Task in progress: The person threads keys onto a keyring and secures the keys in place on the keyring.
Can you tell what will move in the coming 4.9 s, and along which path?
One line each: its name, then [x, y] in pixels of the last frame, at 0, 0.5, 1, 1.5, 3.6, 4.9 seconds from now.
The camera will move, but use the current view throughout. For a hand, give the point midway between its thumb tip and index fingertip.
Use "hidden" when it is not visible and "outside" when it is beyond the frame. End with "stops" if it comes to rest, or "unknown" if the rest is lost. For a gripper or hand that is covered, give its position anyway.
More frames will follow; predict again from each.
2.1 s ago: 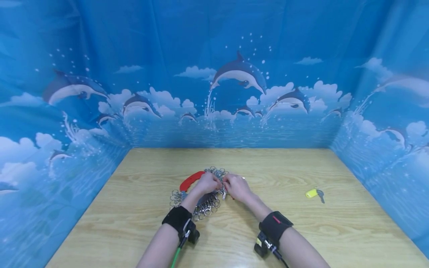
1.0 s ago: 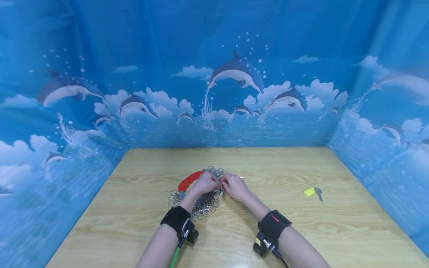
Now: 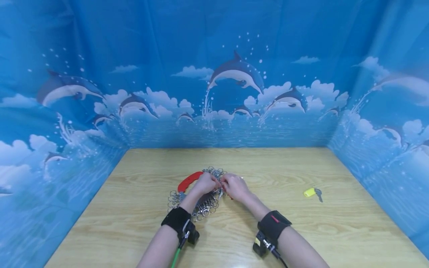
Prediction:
key with red tag: [223, 191] [224, 192] [224, 192] [228, 197] [229, 207] [229, 207]
key with yellow tag: [314, 193] [314, 193] [314, 193] [314, 193] [312, 196] [234, 201]
left hand: [219, 187] [218, 188] [218, 188] [218, 191] [208, 194] [216, 191]
right hand: [221, 183] [222, 182] [220, 183] [222, 190] [318, 193] [226, 195]

